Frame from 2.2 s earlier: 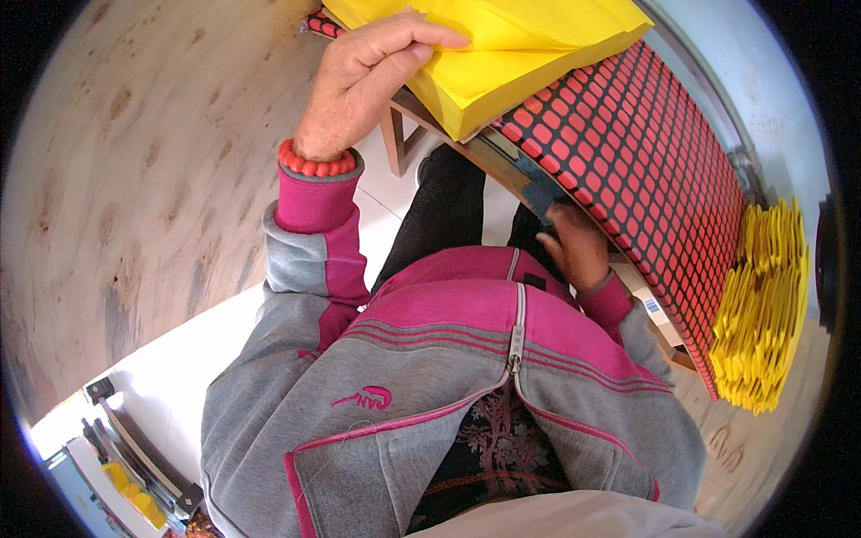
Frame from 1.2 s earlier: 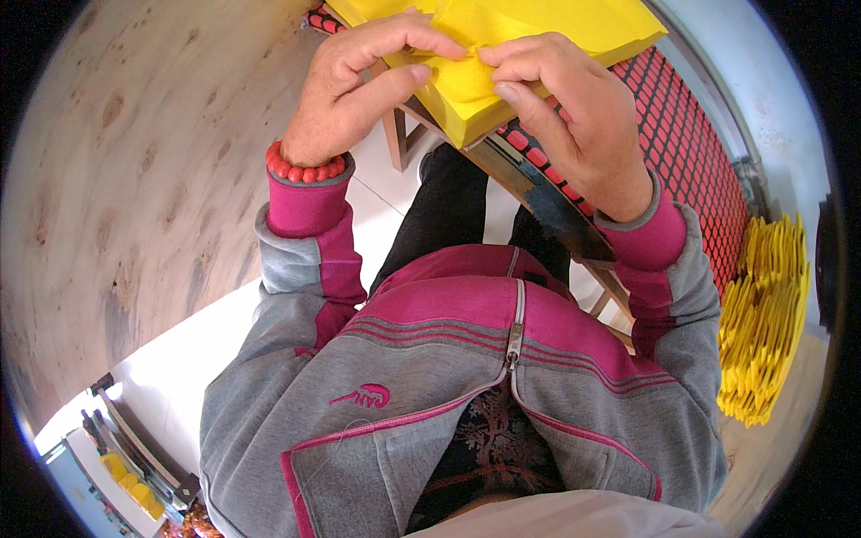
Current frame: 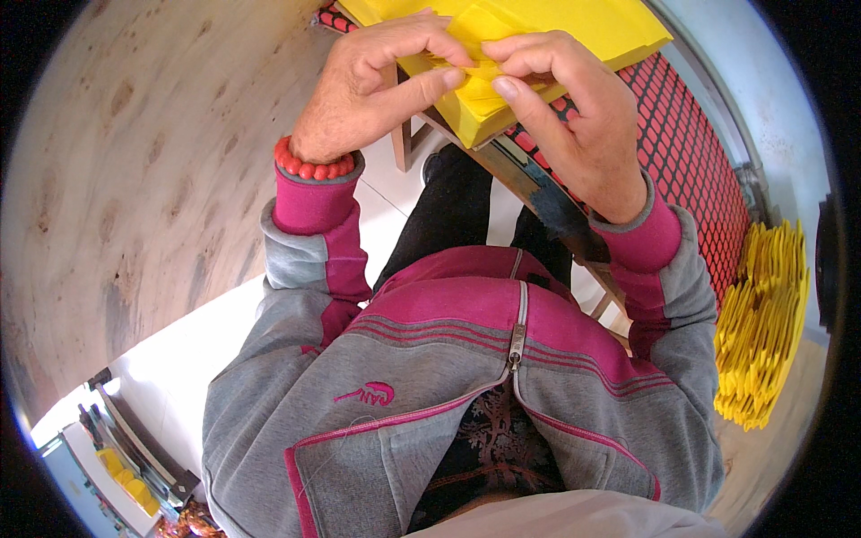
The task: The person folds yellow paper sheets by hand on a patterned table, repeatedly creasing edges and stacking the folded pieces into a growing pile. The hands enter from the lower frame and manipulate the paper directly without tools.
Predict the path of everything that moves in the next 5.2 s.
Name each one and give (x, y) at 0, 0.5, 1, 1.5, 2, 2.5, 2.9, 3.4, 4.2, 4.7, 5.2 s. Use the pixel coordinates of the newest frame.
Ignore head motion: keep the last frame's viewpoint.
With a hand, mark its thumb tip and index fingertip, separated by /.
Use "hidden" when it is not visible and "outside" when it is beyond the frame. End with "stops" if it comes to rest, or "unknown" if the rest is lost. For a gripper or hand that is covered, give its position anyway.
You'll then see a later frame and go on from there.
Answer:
left hand: (440, 79)/(452, 64) (434, 47)/(435, 34) (418, 64)/(438, 60) (425, 80)/(443, 62) (435, 52)/(433, 39) (427, 71)/(433, 57) (434, 59)/(431, 42) (428, 71)/(436, 59) (416, 66)/(435, 56) (428, 65)/(432, 50) (431, 52)/(422, 36)

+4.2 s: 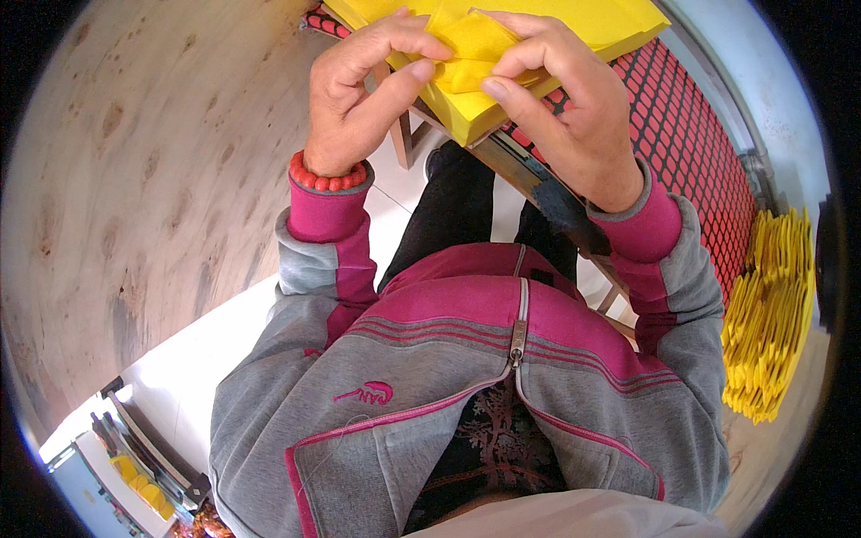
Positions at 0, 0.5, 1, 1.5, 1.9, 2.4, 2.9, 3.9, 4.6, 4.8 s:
bunch of yellow paper sheets: (476, 38) (480, 38) (475, 37) (478, 37) (478, 37) (478, 37) (475, 37) (463, 79) (518, 28) (514, 28)
left hand: (404, 66)/(422, 54) (416, 64)/(419, 48) (418, 50)/(408, 35) (404, 56)/(418, 50) (409, 67)/(429, 52) (424, 67)/(427, 57) (421, 65)/(424, 55) (422, 32)/(412, 30) (435, 55)/(463, 51) (426, 46)/(458, 46)
right hand: (493, 92)/(507, 74) (493, 89)/(517, 67) (493, 91)/(503, 73) (488, 86)/(506, 69) (491, 90)/(516, 75) (494, 87)/(512, 70) (502, 77)/(508, 55) (563, 229)/(568, 212) (558, 246)/(564, 227) (562, 257)/(566, 242)

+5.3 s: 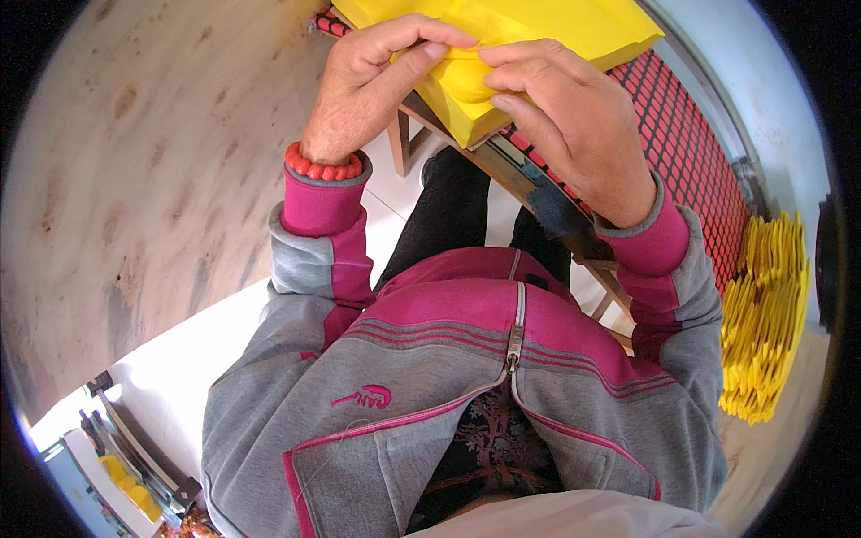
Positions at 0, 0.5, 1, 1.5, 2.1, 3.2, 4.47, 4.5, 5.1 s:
left hand: (437, 50)/(466, 46) (427, 73)/(443, 60) (431, 54)/(429, 41) (426, 67)/(435, 61) (417, 53)/(417, 42) (426, 56)/(426, 44) (422, 56)/(425, 47) (421, 56)/(425, 47) (433, 75)/(437, 53)

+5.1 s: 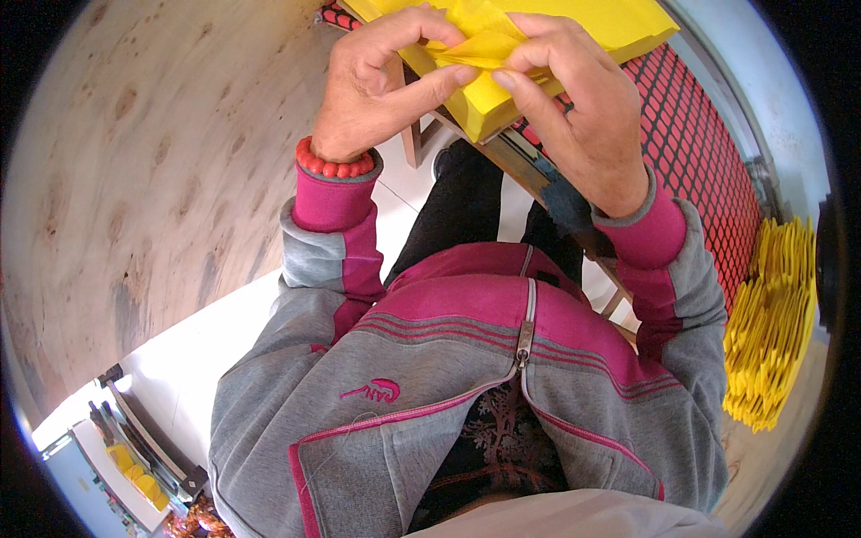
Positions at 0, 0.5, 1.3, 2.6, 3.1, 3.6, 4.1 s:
bunch of yellow paper sheets: (487, 32) (469, 75) (520, 16) (503, 28) (490, 31) stops
left hand: (441, 67)/(445, 44) (443, 41)/(441, 39) (452, 36)/(438, 30) (424, 45)/(464, 45) (440, 68)/(444, 55) (435, 55)/(439, 43) (439, 61)/(439, 47)
right hand: (508, 81)/(522, 62) (519, 247)/(525, 234) (567, 223)/(568, 211) (503, 93)/(500, 78) (506, 84)/(519, 61) (499, 91)/(511, 69) (502, 92)/(525, 67)

